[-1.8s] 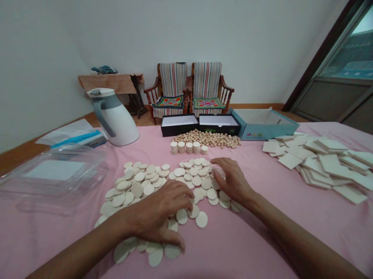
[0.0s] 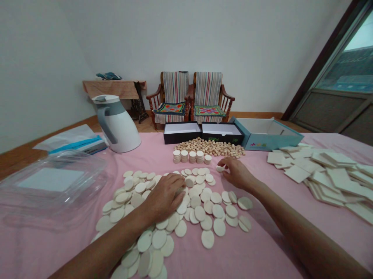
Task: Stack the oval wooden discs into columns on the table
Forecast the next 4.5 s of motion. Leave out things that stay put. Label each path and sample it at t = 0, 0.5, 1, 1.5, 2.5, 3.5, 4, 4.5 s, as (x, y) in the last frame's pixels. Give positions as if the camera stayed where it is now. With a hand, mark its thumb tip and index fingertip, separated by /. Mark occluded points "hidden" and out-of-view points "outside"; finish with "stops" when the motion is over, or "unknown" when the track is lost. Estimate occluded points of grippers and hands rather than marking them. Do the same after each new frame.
oval wooden disc: (220, 169) (219, 169) (209, 155) (207, 156) (207, 156) hidden hidden hidden
oval wooden disc: hidden hidden hidden hidden (209, 175) (207, 156) stops
right hand: (225, 172)/(219, 168) (224, 171)/(220, 170) (210, 158)/(212, 157) (208, 164)/(204, 164) (212, 180)/(209, 175) (207, 159)/(206, 153) (209, 162)/(207, 151) (214, 162)/(209, 152)

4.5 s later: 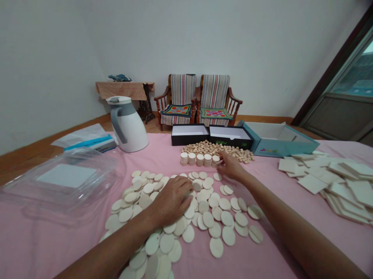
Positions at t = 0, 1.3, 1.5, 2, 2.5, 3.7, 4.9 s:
oval wooden disc: (217, 177) (215, 156) stops
oval wooden disc: (228, 189) (228, 189) (228, 189) (226, 179) (222, 164) stops
right hand: (222, 165)/(217, 156) (218, 159)/(217, 156) (225, 170)/(224, 172) (228, 184)/(225, 178) (223, 168)/(221, 163) (224, 166)/(225, 166) (233, 198)/(220, 190)

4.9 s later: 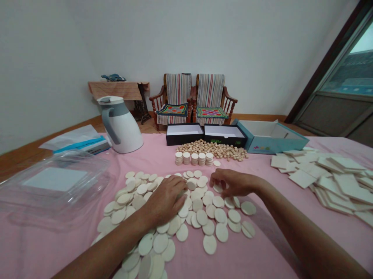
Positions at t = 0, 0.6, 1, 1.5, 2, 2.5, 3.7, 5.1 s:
oval wooden disc: (218, 188) (218, 161) (218, 162) (217, 162) (217, 162) (217, 162) hidden hidden
oval wooden disc: hidden (204, 179) (204, 179) (204, 179) (206, 179) (213, 182) (218, 161) hidden
oval wooden disc: hidden hidden hidden hidden hidden hidden (212, 191) (217, 160)
right hand: (227, 195)/(215, 188) (220, 164)/(216, 160) (220, 166)/(214, 162) (221, 166)/(219, 165) (210, 184)/(203, 180) (217, 187)/(210, 183) (227, 209)/(214, 196) (215, 161)/(221, 160)

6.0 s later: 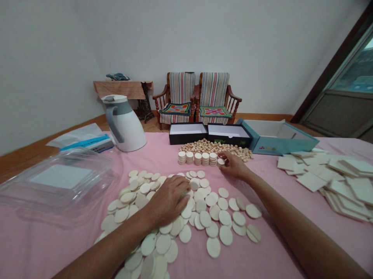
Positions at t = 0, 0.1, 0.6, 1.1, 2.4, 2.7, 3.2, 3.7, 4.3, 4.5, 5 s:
oval wooden disc: (223, 192) (223, 192) (223, 191) (222, 159) (221, 160) (221, 160) (221, 160) (221, 160) hidden hidden hidden
oval wooden disc: (204, 183) (204, 183) (204, 183) (204, 183) (225, 157) (226, 157) (234, 168) (229, 160) (224, 159) stops
right hand: (221, 165)/(218, 156) (224, 165)/(222, 158) (234, 196)/(221, 192) (223, 163)/(223, 160) (227, 160)/(224, 155) (230, 159)/(226, 157) (237, 168)/(234, 167) (231, 163)/(231, 160) (218, 168)/(216, 170) (214, 187)/(201, 182) (217, 185)/(208, 178)

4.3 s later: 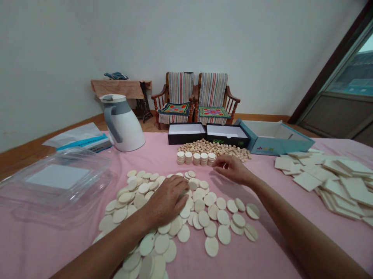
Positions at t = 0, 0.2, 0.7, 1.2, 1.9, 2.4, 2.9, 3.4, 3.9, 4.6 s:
oval wooden disc: (204, 184) (204, 184) (209, 181) (223, 156) (221, 158) (221, 158) (221, 158) hidden hidden hidden
oval wooden disc: hidden hidden (197, 182) (197, 182) (197, 182) (206, 176) (214, 181) (224, 158) stops
right hand: (217, 168)/(214, 170) (212, 187)/(199, 182) (216, 185)/(207, 178) (224, 159)/(223, 156) (209, 172)/(204, 171) (211, 177)/(206, 178) (223, 184)/(211, 184) (223, 161)/(226, 160) (220, 160)/(225, 158) (222, 162)/(222, 153)

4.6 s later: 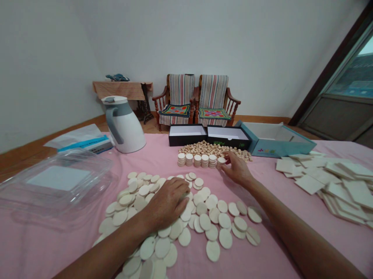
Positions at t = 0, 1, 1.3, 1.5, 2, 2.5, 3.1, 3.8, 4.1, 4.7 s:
oval wooden disc: hidden hidden hidden hidden hidden (180, 177) (184, 178) (173, 164) stops
left hand: (187, 199)/(193, 194) (180, 188)/(183, 187) (190, 200)/(193, 199) (184, 189)/(186, 189) (148, 172)/(147, 175) (176, 180)/(176, 181) (179, 177)/(188, 179) (172, 168)/(173, 164) (171, 167)/(173, 163) (180, 188)/(184, 187)
right hand: (223, 164)/(222, 155) (191, 193)/(184, 184) (209, 206)/(199, 200) (215, 196)/(210, 190) (220, 193)/(216, 191) (220, 194)/(215, 194) stops

